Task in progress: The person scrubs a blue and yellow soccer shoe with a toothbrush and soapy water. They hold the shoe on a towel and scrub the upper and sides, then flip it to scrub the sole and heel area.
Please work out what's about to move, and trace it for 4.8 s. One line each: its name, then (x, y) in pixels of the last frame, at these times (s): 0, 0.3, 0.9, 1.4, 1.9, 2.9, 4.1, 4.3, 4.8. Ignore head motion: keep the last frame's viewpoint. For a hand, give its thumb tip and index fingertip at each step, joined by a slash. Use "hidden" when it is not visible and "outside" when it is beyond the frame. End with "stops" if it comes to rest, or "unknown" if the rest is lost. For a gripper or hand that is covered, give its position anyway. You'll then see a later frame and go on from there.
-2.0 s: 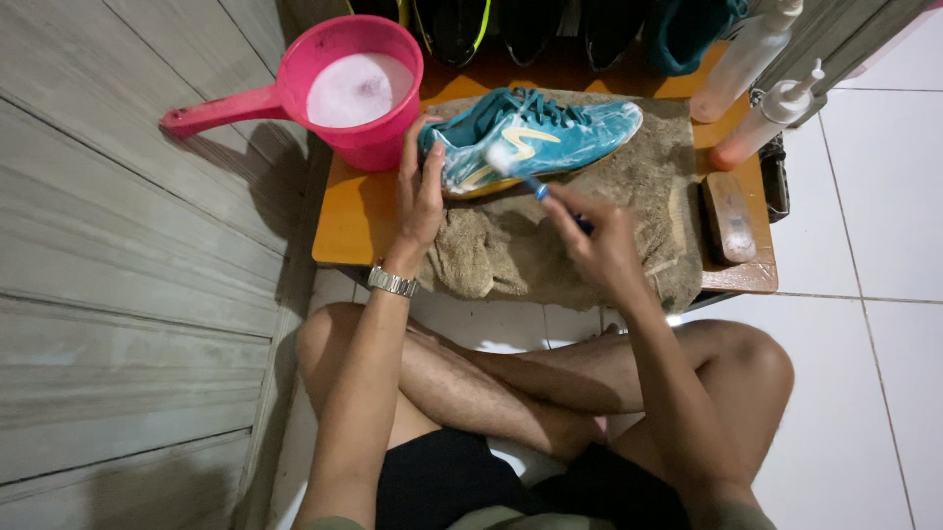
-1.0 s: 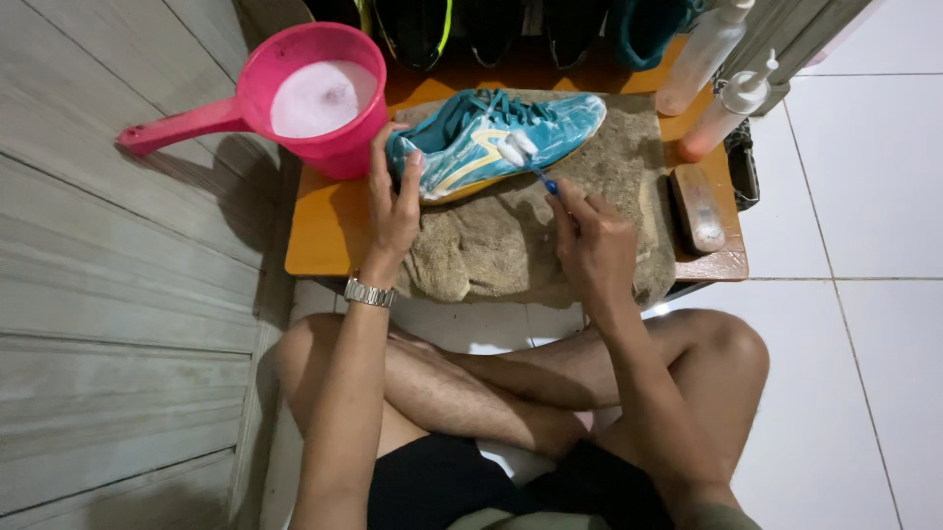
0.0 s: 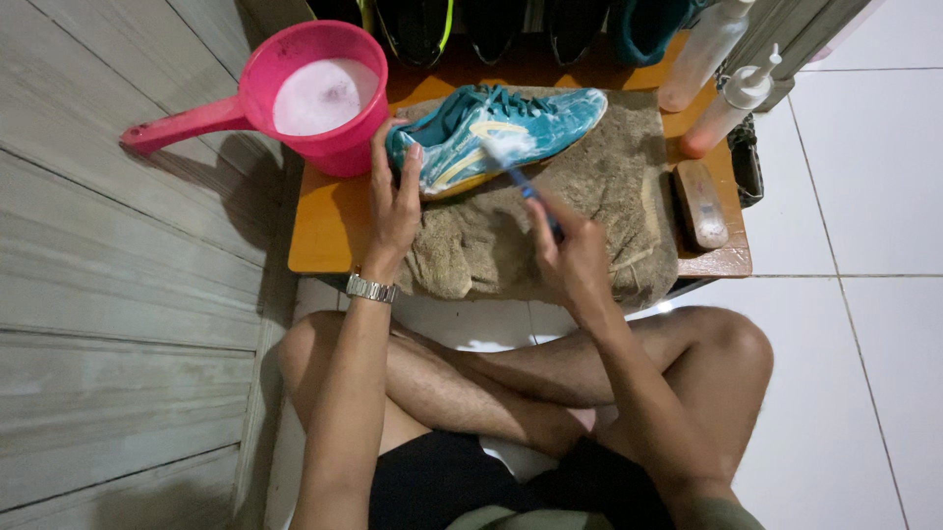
blue toothbrush: (526, 188) (535, 183) (519, 205) (564, 188) (582, 183) (612, 169) (594, 183) (601, 176) (609, 169)
left hand: (417, 148)/(406, 119) (426, 150)/(414, 120) (423, 148)/(410, 121) (422, 152)/(409, 125) (418, 155)/(413, 135) (417, 157)/(412, 135) (420, 160)/(412, 138) (419, 158)/(411, 133) (421, 155)/(413, 128)
right hand: (523, 215)/(521, 203) (538, 203)/(535, 189) (518, 226)/(517, 209) (564, 210)/(564, 193) (584, 199)/(577, 191) (611, 185)/(609, 176) (592, 202)/(593, 188) (595, 191)/(599, 178) (605, 183)/(605, 170)

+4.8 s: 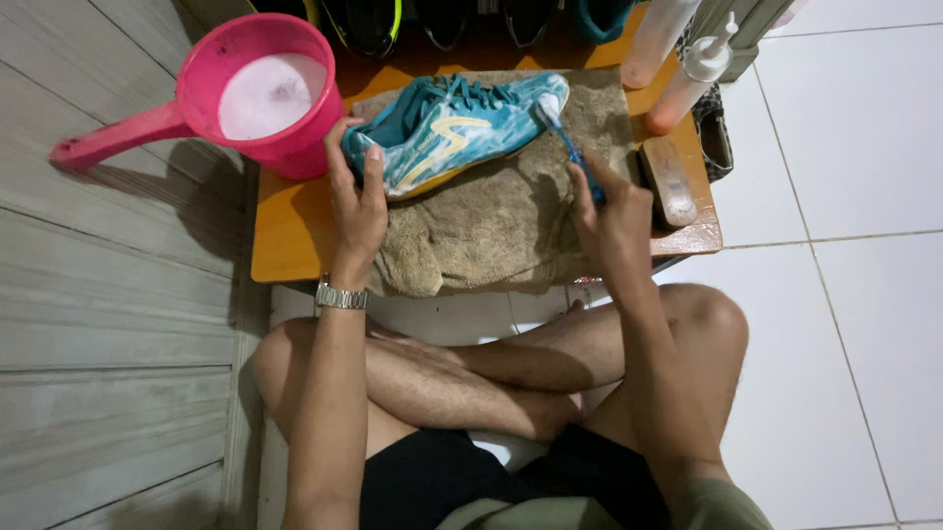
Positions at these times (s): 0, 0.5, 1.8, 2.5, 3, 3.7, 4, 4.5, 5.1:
blue toothbrush: (573, 152) (554, 167) (583, 129) (580, 135) (600, 138) (549, 168) (567, 156) (509, 176) (457, 170)
left hand: (377, 150)/(367, 122) (378, 154)/(366, 132) (389, 171)/(378, 149) (379, 161)/(372, 137) (377, 154)/(366, 124) (374, 148)/(360, 116) (374, 146)/(359, 114) (368, 144)/(360, 117) (341, 147)/(362, 111)
right hand: (570, 166)/(570, 153) (549, 185)/(552, 170) (576, 144)/(577, 141) (573, 151)/(572, 149) (600, 153)/(599, 138) (550, 185)/(550, 175) (560, 170)/(565, 157) (505, 198)/(510, 184) (456, 185)/(458, 176)

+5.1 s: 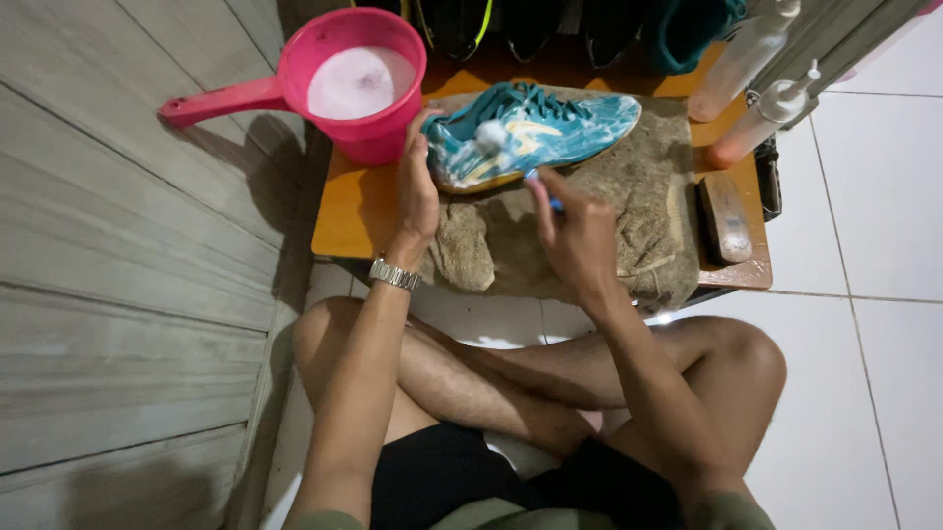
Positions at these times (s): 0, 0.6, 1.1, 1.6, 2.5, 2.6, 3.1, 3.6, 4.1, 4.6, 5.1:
blue toothbrush: (528, 174) (485, 180) (500, 197) (526, 205) (504, 201) (523, 187) (519, 203) (542, 191) (561, 189) (586, 182) (634, 169)
left hand: (423, 138)/(445, 107) (412, 136)/(443, 108) (414, 138)/(443, 108) (416, 138)/(443, 109) (419, 142)/(446, 111) (421, 140)/(448, 108) (439, 139)/(450, 108) (440, 139)/(442, 111) (443, 136)/(441, 109) (452, 140)/(450, 113) (444, 142)/(443, 117)
right hand: (525, 188)/(527, 180) (488, 197)/(491, 180) (509, 216)/(507, 200) (536, 222)/(534, 210) (515, 219)/(511, 205) (530, 210)/(529, 191) (528, 220)/(529, 202) (545, 213)/(547, 198) (561, 214)/(564, 196) (582, 199)/(587, 181) (628, 186)/(634, 166)

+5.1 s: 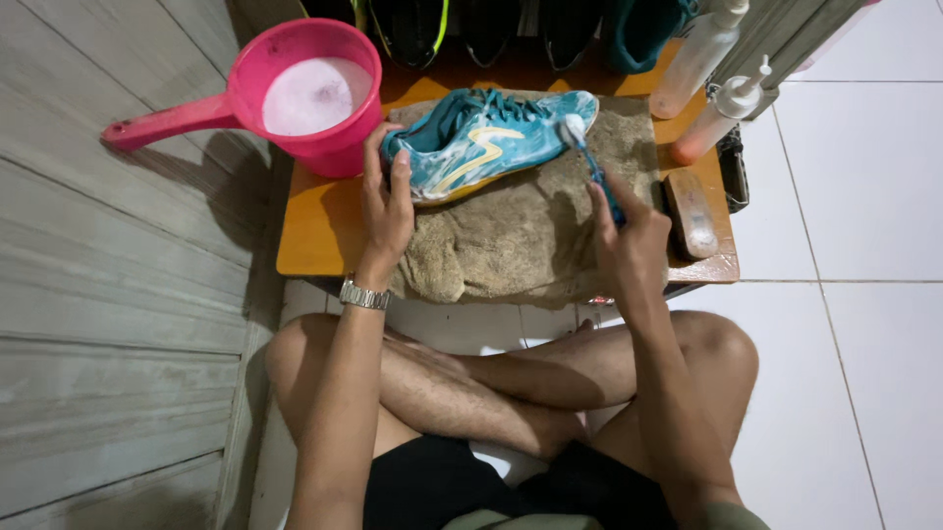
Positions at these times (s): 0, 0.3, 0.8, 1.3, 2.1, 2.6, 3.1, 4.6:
blue and yellow soccer shoe: (486, 143) (488, 143) (492, 148) (493, 149) (509, 149) (499, 157) (501, 163) (537, 150)
blue toothbrush: (595, 172) (602, 172) (608, 179) (603, 181) (620, 179) (626, 176) (611, 186) (615, 244)
left hand: (403, 154)/(401, 128) (418, 156)/(405, 130) (421, 165)/(408, 140) (430, 165)/(410, 139) (470, 158)/(462, 149) (518, 178)/(503, 152) (506, 179)/(497, 174) (548, 164)/(544, 160)
right hand: (590, 189)/(596, 169) (599, 187)/(604, 173) (604, 192)/(608, 180) (599, 198)/(603, 190) (619, 187)/(614, 185) (632, 182)/(620, 178) (618, 198)/(603, 199) (632, 252)/(617, 265)

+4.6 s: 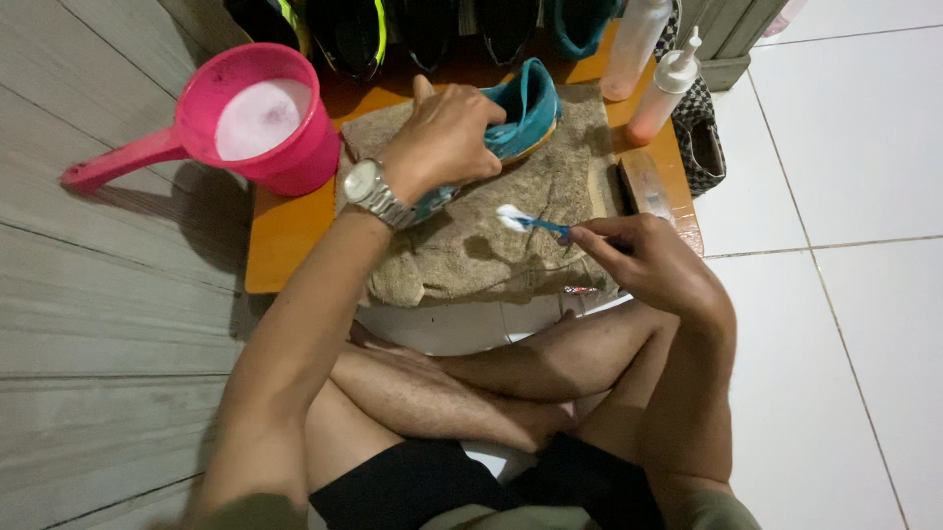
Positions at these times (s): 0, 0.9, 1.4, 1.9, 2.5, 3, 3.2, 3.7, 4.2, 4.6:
blue and yellow soccer shoe: (474, 144) (459, 149) (449, 122) (454, 141) (453, 144) (454, 144) (455, 143) (453, 137) (453, 141) (451, 133)
blue toothbrush: (560, 230) (537, 186) (506, 168) (479, 187) (490, 185) (472, 190) (467, 190) (479, 191) (497, 159) (504, 173)
left hand: (491, 157)/(482, 154) (430, 228)/(381, 159) (414, 176)/(368, 132) (410, 190)/(375, 156) (403, 206)/(367, 168) (403, 205)/(370, 169) (406, 209)/(371, 170) (396, 185)/(375, 165) (396, 191)/(371, 166) (388, 171)/(371, 157)
right hand: (575, 236)/(566, 251) (547, 202)/(538, 196) (509, 184)/(501, 165) (488, 205)/(487, 191) (495, 203)/(488, 192) (475, 208)/(473, 193) (477, 211)/(471, 200) (480, 212)/(477, 195) (502, 176)/(491, 162) (507, 189)/(502, 172)

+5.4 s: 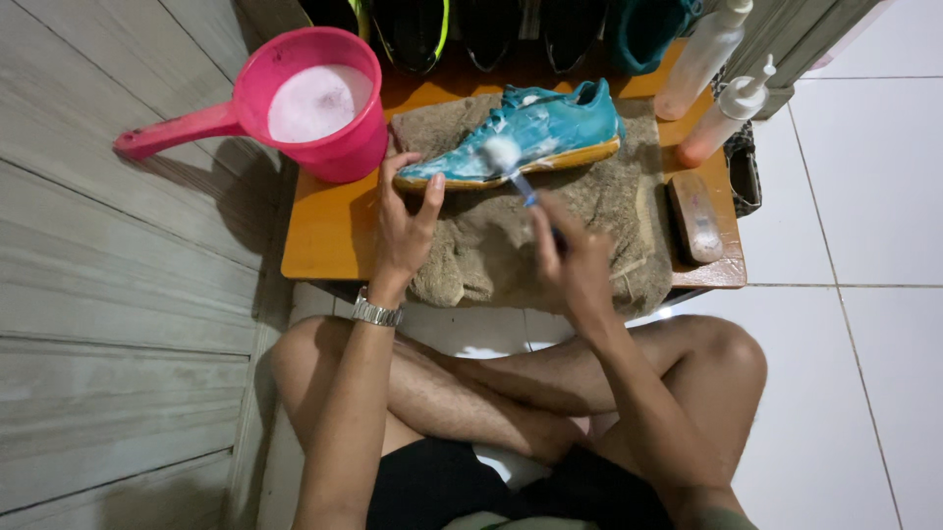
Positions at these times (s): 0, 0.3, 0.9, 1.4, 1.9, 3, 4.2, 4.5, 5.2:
blue toothbrush: (528, 196) (539, 191) (566, 184) (612, 164) (598, 179) (567, 181) (620, 169) (616, 167) (617, 160)
left hand: (445, 178)/(422, 155) (446, 178)/(422, 156) (463, 167)/(415, 147) (455, 169)/(404, 146) (450, 169)/(407, 146) (446, 164)/(404, 145) (454, 177)/(402, 148) (474, 171)/(398, 147) (444, 180)/(396, 158)
right hand: (530, 216)/(519, 206) (541, 210)/(535, 189) (560, 198)/(554, 183) (613, 178)/(603, 164) (607, 185)/(593, 228) (564, 196)/(559, 182) (622, 183)/(605, 174) (612, 183)/(600, 181) (623, 174)/(610, 159)

